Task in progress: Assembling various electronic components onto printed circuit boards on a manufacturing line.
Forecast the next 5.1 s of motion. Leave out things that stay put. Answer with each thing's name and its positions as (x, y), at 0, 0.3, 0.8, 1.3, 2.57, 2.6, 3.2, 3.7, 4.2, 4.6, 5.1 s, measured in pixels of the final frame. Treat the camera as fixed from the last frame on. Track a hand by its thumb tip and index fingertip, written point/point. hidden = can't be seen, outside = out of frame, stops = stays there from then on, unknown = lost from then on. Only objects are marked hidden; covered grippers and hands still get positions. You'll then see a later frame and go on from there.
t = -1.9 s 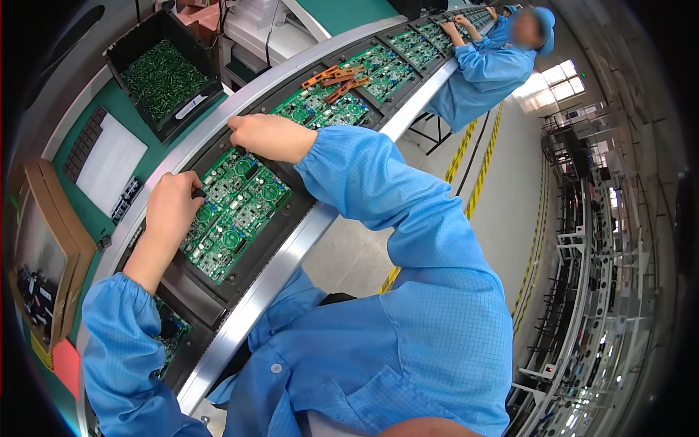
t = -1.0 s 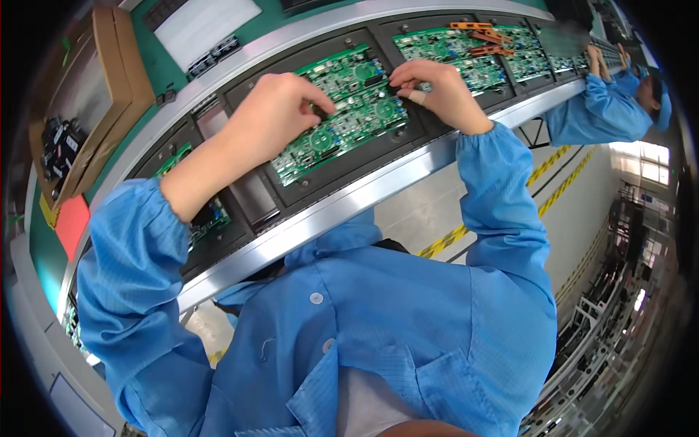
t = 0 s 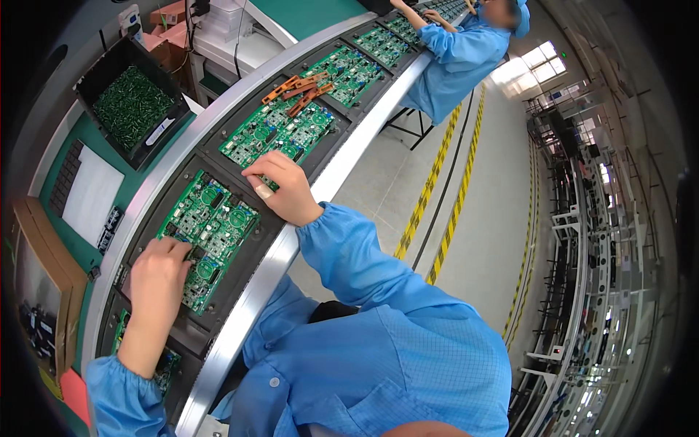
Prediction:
yellow and black transformer: hidden hidden hidden hidden (140, 247) (148, 245) (156, 251) (151, 257) stops
small black component: (197, 253) hidden hidden hidden hidden hidden (161, 309) stops
left hand: (185, 269)/(187, 250) (101, 346)/(97, 339) unknown
right hand: (252, 180)/(249, 172) (250, 180)/(246, 176) (110, 279)/(104, 274) unknown

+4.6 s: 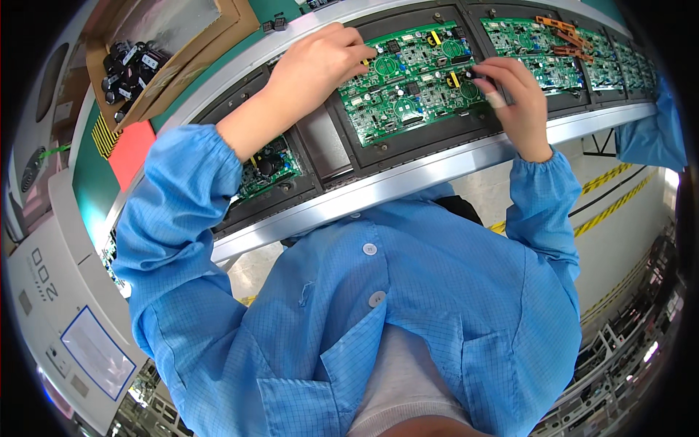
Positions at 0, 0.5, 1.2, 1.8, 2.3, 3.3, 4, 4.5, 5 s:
yellow and black transformer: (364, 61) (343, 67) stops
yellow and black transformer: hidden (387, 105) (349, 125) stops
black cylindrical capacitor: hidden hidden hidden (141, 72) (359, 53) (349, 79) stops
black cylindrical capacitor: hidden hidden hidden (162, 23) (452, 29) (433, 51) stops
black cylindrical capacitor: hidden hidden hidden hidden hidden hidden hidden (148, 66) (376, 113)
black cylindrical capacitor: hidden hidden hidden hidden hidden hidden hidden outside (474, 100)
left hand: (362, 70)/(367, 56) (375, 110)/(387, 100) (151, 66)/(164, 47) (155, 73)/(159, 50) (369, 74)/(379, 49) (304, 43)/(326, 18) (174, 25)/(180, 15) (185, 65)/(157, 27) (379, 122)/(391, 98)
right hand: (477, 84)/(476, 70) (506, 96)/(508, 88) (361, 13)/outside (170, 36)/(162, 29) (462, 41)/(449, 18) (414, 1)/outside outside/(174, 1) outside (482, 105)/(477, 83)

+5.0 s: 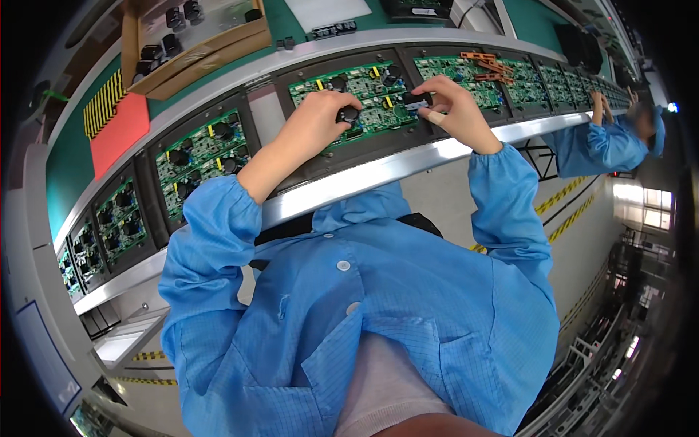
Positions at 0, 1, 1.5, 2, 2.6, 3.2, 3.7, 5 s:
black cylindrical capacitor: (417, 101) (405, 107) stops
orange slotted strip: (477, 56) (477, 56) (477, 56) (464, 59) (473, 55) (488, 71) (461, 65) (324, 115)
left hand: (349, 124)/(359, 105) (336, 128)/(349, 107) (316, 113)/(324, 105) (307, 115)/(314, 104) (306, 111)/(314, 101) (299, 106)/(304, 95) (307, 108)/(311, 100) (299, 132)/(303, 117)
right hand: (423, 112)/(419, 96) (395, 121)/(397, 103) (473, 69)/(477, 59) (467, 65)/(468, 53) (473, 62)/(477, 55) (493, 79)/(488, 69) (464, 80)/(452, 64) (351, 116)/(342, 102)

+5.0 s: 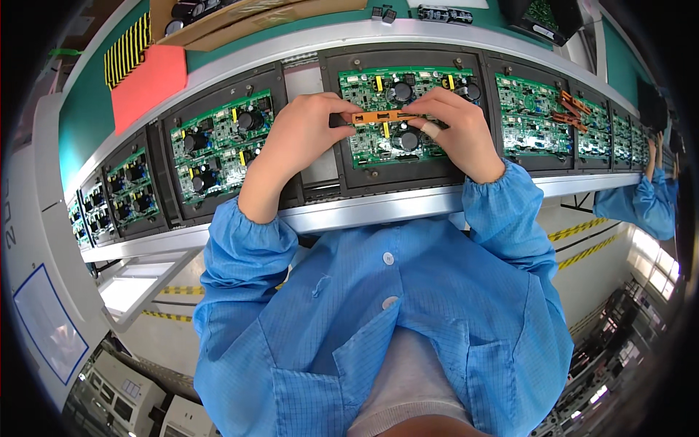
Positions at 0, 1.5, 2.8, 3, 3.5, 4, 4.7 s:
orange slotted strip: (572, 107) (562, 99) (396, 162) (387, 162) stops
left hand: (349, 129)/(357, 111) (354, 106)/(354, 101) (365, 174)/(373, 155) (361, 174)/(365, 157) stops
right hand: (413, 126)/(408, 109) (561, 106)/(564, 98) (424, 166)/(420, 151) (417, 168)/(413, 153) (412, 169)/(405, 157) (410, 170)/(406, 156) (409, 168)/(410, 155)

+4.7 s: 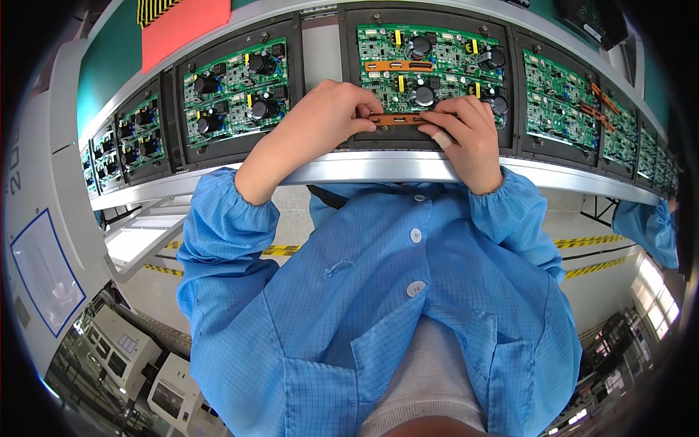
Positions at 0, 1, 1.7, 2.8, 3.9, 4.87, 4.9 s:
orange slotted strip: (591, 111) (591, 112) (542, 109) (504, 80) (472, 79) (465, 73) (464, 73)
left hand: (372, 127)/(376, 115) (369, 101)/(374, 93) (466, 107)/(480, 75) (444, 78)/(451, 68) (440, 84)/(445, 69) (439, 77)/(447, 66) (438, 77)/(446, 67)
right hand: (426, 129)/(428, 115) (602, 126)/(605, 106) (522, 113)/(528, 93) (523, 93)/(524, 75) (496, 94)/(495, 78) (610, 115)/(613, 107) (614, 118)/(617, 109)

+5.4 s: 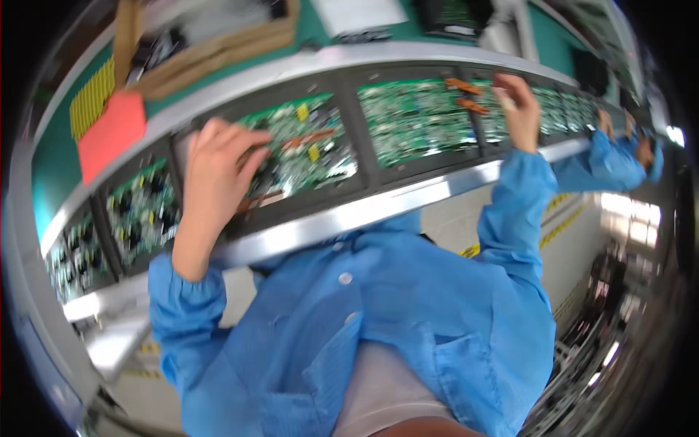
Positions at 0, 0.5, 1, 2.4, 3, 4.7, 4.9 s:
orange slotted strip: (499, 85) (341, 171) (318, 183) (320, 180) stops
left hand: (264, 154)/(265, 139) (298, 187)/(297, 182) (300, 196)/(302, 179) (291, 185)/(289, 186) (292, 189)/(296, 183) (387, 103)/(386, 95) (467, 9)/(463, 7)
right hand: (495, 89)/(495, 76) (361, 179)/(351, 162) (348, 181)/(340, 169) (345, 181)/(345, 170) (340, 180)/(343, 168) (486, 92)/(487, 79) (479, 15)/(479, 9)

